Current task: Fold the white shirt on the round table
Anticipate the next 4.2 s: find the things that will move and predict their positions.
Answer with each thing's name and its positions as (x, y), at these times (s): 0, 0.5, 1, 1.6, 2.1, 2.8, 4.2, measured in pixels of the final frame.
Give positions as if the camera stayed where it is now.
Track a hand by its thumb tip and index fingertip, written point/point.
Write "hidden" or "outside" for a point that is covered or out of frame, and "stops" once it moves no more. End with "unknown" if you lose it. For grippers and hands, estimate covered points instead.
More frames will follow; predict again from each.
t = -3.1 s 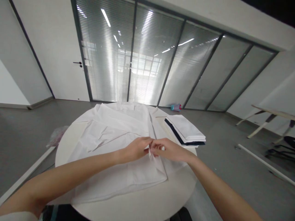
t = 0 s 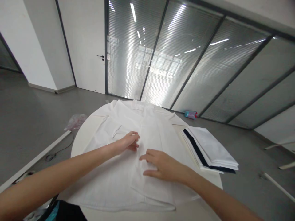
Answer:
white long-sleeved shirt: (129, 150) (133, 152) (135, 152) (131, 149) (127, 145) (127, 142) (122, 147)
left hand: (141, 137)/(139, 134) (148, 135)/(144, 135) (152, 138)/(147, 130) (146, 162)/(141, 141) (144, 189)/(142, 194) (149, 167)/(154, 151) (108, 116)/(108, 116)
right hand: (143, 174)/(139, 161) (138, 208)/(135, 185) (139, 202)/(136, 193) (144, 111)/(145, 113) (143, 110)/(144, 110) (138, 107)/(143, 105) (64, 196)/(60, 194)

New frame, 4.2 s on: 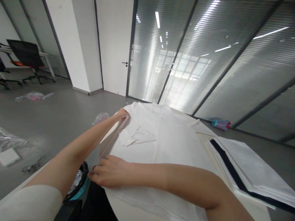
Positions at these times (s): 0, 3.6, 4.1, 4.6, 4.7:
white long-sleeved shirt: (141, 147) (155, 152) (160, 151) (161, 149) (159, 156)
left hand: (129, 117)/(129, 116) (164, 111)/(162, 109) (171, 159)/(180, 148) outside/(209, 214) outside

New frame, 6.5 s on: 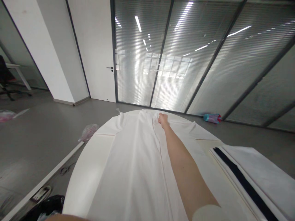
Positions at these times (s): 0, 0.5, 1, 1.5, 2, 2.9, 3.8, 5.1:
white long-sleeved shirt: hidden (152, 162) (157, 176) (157, 176) (157, 176) (163, 190) (163, 189) (161, 183)

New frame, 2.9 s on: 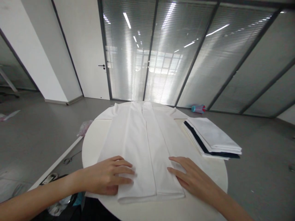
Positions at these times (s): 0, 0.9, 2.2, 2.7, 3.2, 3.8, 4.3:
white long-sleeved shirt: (147, 146) (147, 145) (145, 143) (143, 137) (143, 134) stops
left hand: (120, 185)/(133, 184) (117, 190)/(133, 186) (113, 172)/(127, 170) (116, 166)/(104, 176) (124, 144)/(118, 152) (123, 138)/(122, 141) (124, 141)/(121, 128)
right hand: (179, 174)/(168, 170) (179, 179)/(168, 172) (173, 169)/(166, 168) (168, 166)/(170, 174) (166, 154)/(166, 159) (166, 150)/(167, 151) (166, 150)/(166, 151)

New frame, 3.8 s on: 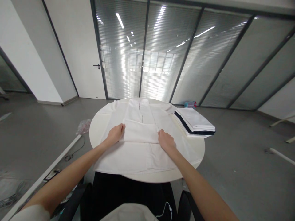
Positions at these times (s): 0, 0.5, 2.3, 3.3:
left hand: (124, 126)/(123, 129) (125, 128)/(121, 118) (131, 130)/(135, 124) (141, 134)/(143, 125)
right hand: (159, 132)/(160, 134) (160, 133)/(160, 134) (131, 130)/(138, 133) (146, 116)/(151, 119)

